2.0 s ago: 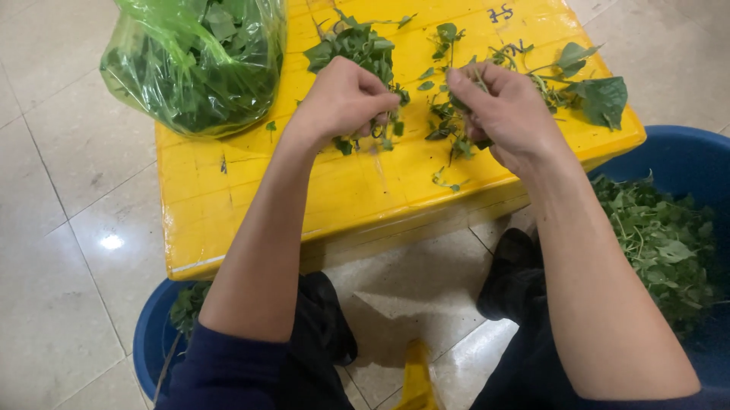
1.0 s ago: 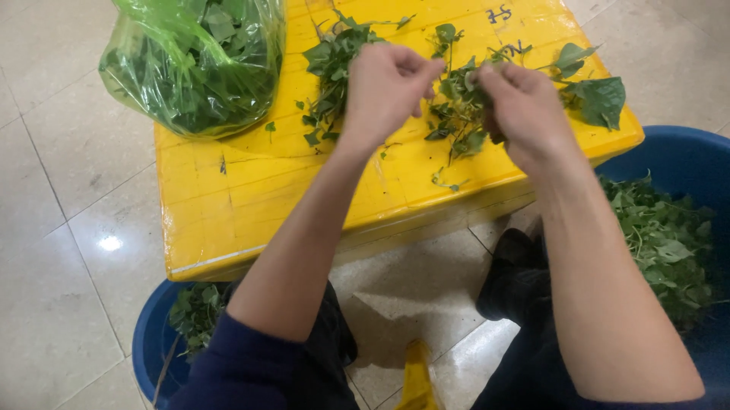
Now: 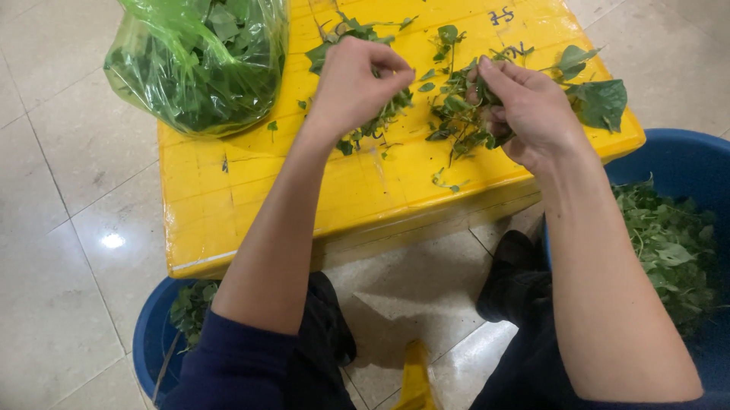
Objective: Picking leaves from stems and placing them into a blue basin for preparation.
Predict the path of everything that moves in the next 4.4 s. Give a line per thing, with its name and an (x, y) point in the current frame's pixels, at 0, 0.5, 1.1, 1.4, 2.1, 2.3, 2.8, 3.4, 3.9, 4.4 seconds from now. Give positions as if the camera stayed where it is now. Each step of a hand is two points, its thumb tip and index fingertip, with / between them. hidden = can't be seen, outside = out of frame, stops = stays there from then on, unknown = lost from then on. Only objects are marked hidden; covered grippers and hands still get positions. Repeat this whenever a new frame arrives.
handful of picked green leaves: (490, 105) (463, 114) (441, 105) (443, 109) (456, 101) (462, 102) (532, 93) (532, 92) (547, 92) (512, 94)
left hand: (407, 81)/(411, 85) (380, 30)/(378, 36) (406, 54)/(402, 62) (415, 63)/(413, 69) (428, 61)/(427, 65) (439, 56)/(439, 62) (479, 91)/(481, 75) (439, 121)/(441, 112) (437, 101)/(440, 108) (400, 48)/(399, 47)
right hand: (482, 63)/(470, 81) (448, 80)/(440, 98) (407, 100)/(411, 95) (416, 81)/(412, 82) (439, 66)/(431, 90) (441, 74)/(431, 83) (531, 52)/(527, 62) (534, 55)/(526, 65) (541, 47)/(529, 49) (487, 69)/(481, 64)

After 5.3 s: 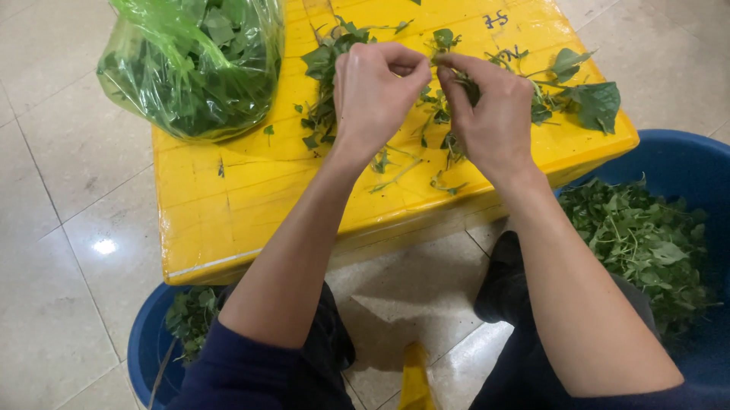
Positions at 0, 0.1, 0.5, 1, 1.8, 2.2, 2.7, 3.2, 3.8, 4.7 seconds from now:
handful of picked green leaves: (465, 91) (464, 93) (530, 85) (542, 87) (464, 106) (475, 107) (492, 98) (684, 189) hidden hidden
pile of stripped stems and leaf scraps: (502, 85) (502, 85) (502, 85) (502, 85) (502, 85) (502, 85) (502, 85) (502, 85) (502, 85) (558, 77)
left hand: (422, 59)/(423, 63) (433, 64)/(434, 74) (468, 60)/(467, 60) (409, 153)/(411, 151) (437, 75)/(434, 81) (438, 62)/(437, 64) (463, 72)/(463, 68) (475, 107)/(470, 128) (401, 144)/(389, 164) (513, 130)/(466, 43)
right hand: (440, 71)/(434, 59) (443, 74)/(438, 68) (512, 62)/(504, 59) (562, 30)/(544, 49) (439, 86)/(430, 93) (472, 65)/(466, 89) (468, 82)/(460, 96) (652, 129)/(660, 160) (534, 120)/(534, 116) (517, 110)/(590, 23)

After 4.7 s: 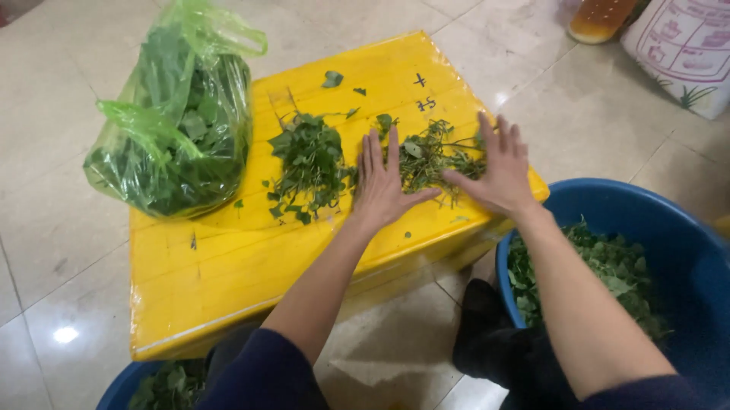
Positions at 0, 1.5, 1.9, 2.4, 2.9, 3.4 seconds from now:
pile of stripped stems and leaf scraps: (436, 159) (431, 152) (428, 157) (388, 190) (228, 282) outside
left hand: (441, 192)/(395, 127) (417, 157)/(416, 160) (414, 159)/(413, 156) (108, 370)/(108, 338) unknown
right hand: (440, 176)/(483, 110) (417, 174)/(414, 148) (412, 169)/(415, 157) (377, 154)/(391, 157) (292, 181)/(299, 194) outside

